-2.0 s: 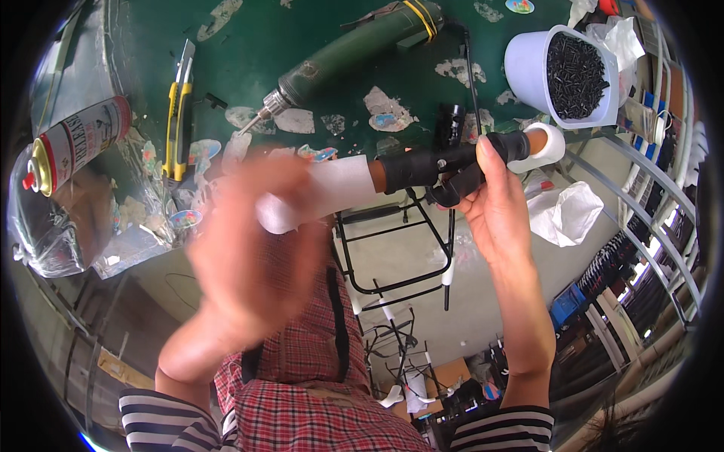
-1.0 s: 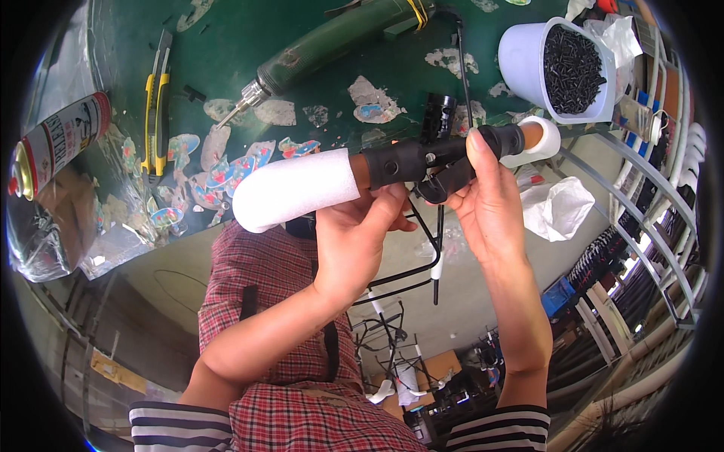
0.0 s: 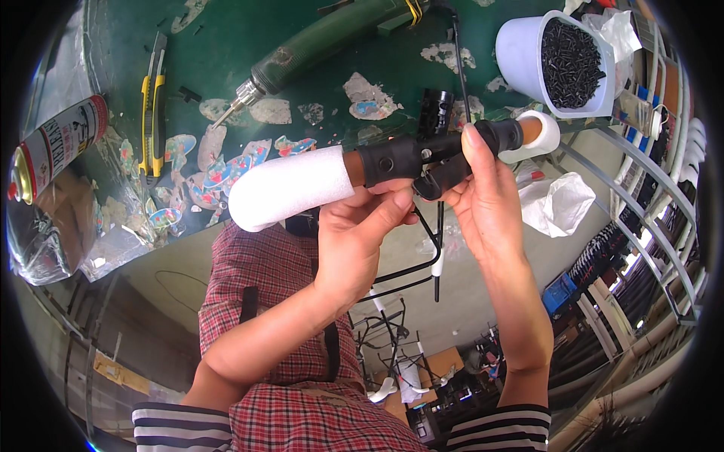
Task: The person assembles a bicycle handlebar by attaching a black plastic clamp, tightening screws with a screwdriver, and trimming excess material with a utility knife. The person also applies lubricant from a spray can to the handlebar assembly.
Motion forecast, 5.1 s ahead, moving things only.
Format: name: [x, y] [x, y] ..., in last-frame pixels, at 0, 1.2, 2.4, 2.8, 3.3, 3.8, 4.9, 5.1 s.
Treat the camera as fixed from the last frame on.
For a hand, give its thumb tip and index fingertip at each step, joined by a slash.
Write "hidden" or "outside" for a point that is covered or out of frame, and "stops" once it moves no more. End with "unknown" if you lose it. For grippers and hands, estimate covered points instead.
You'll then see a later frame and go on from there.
black handlebar frame with white foam-wrapped ends: [438, 149] [436, 149] [436, 149] [438, 142] [419, 125] [429, 127] stops
left hand: [400, 194]/[406, 179] [394, 204]/[399, 189] [397, 250]/[404, 235] [419, 161]/[438, 124] [424, 156]/[416, 123] [438, 134]/[395, 133] [446, 139]/[395, 120] [444, 136]/[394, 121]

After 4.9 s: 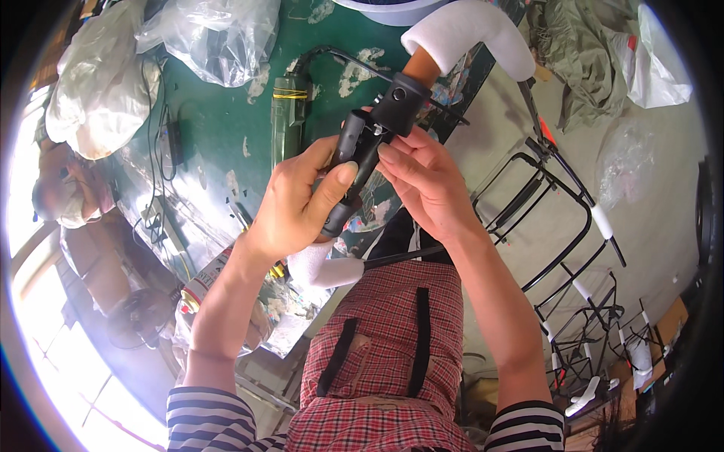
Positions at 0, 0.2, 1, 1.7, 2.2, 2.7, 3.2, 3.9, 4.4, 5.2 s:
black handlebar frame with white foam-wrapped ends: [364, 156] [363, 155] [363, 159] [363, 161] [365, 160] [371, 161] [373, 163] [374, 163] [391, 149] [373, 155]
red and white spray can: [206, 282] [206, 282] [206, 282] [206, 282] [206, 282] [206, 282] [206, 282] [206, 282] [208, 287] [332, 348]
left hand: [351, 165]/[351, 166] [350, 163]/[350, 168] [347, 146]/[374, 181] [345, 160]/[356, 171] [324, 151]/[365, 171] [351, 246]/[330, 204] [354, 252]/[331, 205] [297, 277]/[271, 254] [215, 278]/[201, 293] [372, 287]/[312, 235]
right hand: [385, 152]/[366, 118] [385, 152]/[367, 117] [385, 151]/[373, 120] [385, 146]/[361, 121] [385, 147]/[364, 126] [362, 127]/[349, 128] [359, 126]/[365, 147] [370, 121]/[375, 138] [388, 101]/[387, 123] [351, 119]/[353, 126]

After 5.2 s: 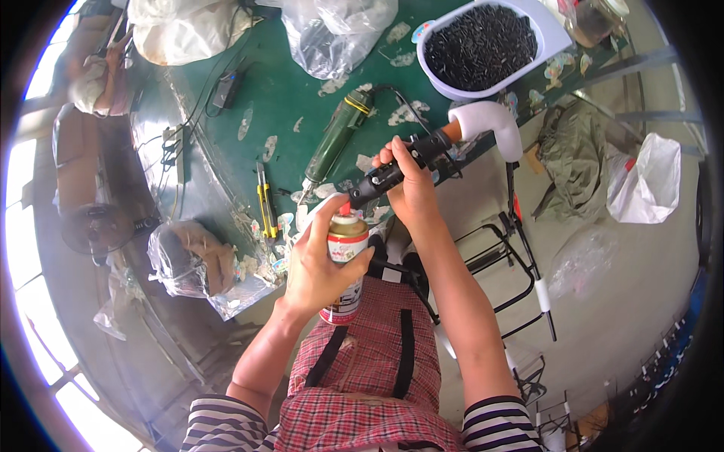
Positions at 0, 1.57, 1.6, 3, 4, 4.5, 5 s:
red and white spray can: [344, 269] hidden hidden [204, 202] stops
right hand: [396, 142]/[393, 147] [384, 147]/[376, 150] [384, 148]/[376, 150] [404, 147]/[404, 167] [398, 148]/[404, 166] [406, 147]/[412, 167] [403, 143]/[409, 155]

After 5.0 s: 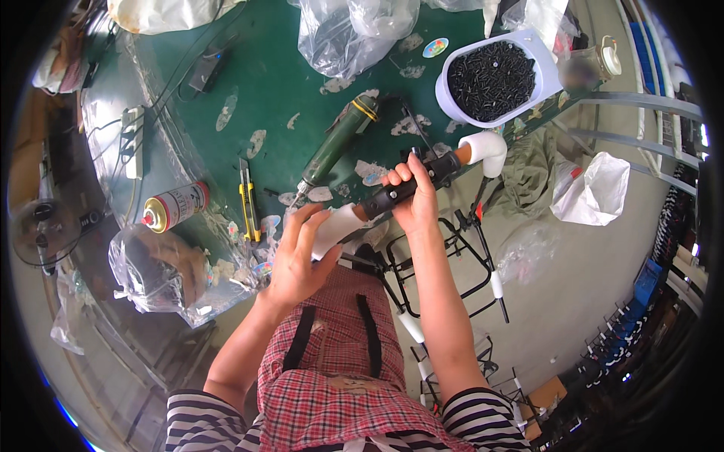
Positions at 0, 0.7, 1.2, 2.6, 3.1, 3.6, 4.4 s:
small sticker: hidden hidden hidden hidden [310, 246] [345, 257] [386, 312]
left hand: [332, 249]/[327, 211] [292, 276]/[287, 255] [277, 264]/[272, 247] [280, 240]/[277, 231] [301, 254]/[301, 238] [330, 275]/[329, 265] [366, 333]/[363, 334]
right hand: [411, 156]/[412, 167] [413, 155]/[417, 169] [418, 152]/[419, 164] [291, 228]/[284, 218] [316, 251]/[308, 228] [360, 264]/[352, 239] [398, 336]/[406, 304]

